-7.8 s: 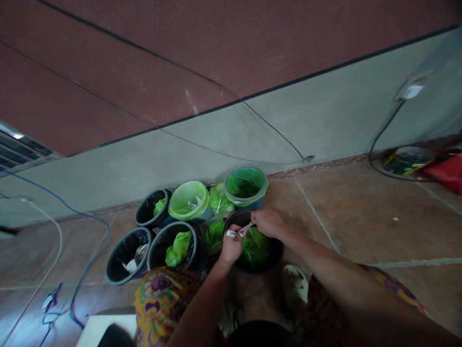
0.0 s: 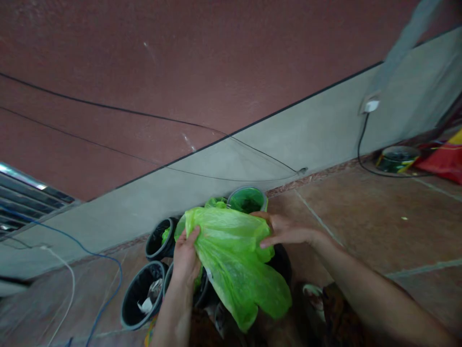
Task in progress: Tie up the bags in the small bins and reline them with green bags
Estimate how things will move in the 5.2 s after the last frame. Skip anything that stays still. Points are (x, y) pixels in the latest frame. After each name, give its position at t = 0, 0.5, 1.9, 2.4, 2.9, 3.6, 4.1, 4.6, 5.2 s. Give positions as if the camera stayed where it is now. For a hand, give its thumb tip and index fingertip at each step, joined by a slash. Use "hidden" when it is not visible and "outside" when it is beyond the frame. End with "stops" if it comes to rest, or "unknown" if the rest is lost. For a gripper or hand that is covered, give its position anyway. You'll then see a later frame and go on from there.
empty green bin liner: (235, 260) (244, 262) (219, 249) (223, 270) (232, 292) (244, 289) (266, 308) (279, 304) (284, 297)
left hand: (203, 227)/(201, 223) (193, 249)/(193, 245) (159, 280)/(155, 282) (178, 269)/(194, 267) (216, 282)/(216, 280) (229, 249)/(231, 248) (262, 257)/(268, 254) (251, 252)/(257, 251) (255, 241)/(249, 238)

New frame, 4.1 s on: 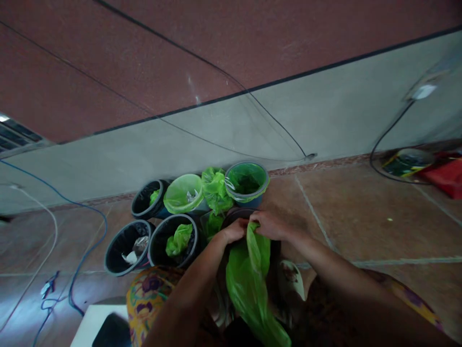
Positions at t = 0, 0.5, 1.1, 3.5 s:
empty green bin liner: (250, 280) (262, 275) (268, 271) (252, 240)
left hand: (255, 234)/(260, 232) (243, 227)/(248, 227) (250, 218)/(243, 213) (216, 236)/(218, 230)
right hand: (258, 229)/(251, 229) (267, 222)/(257, 217) (261, 210)/(263, 211) unknown

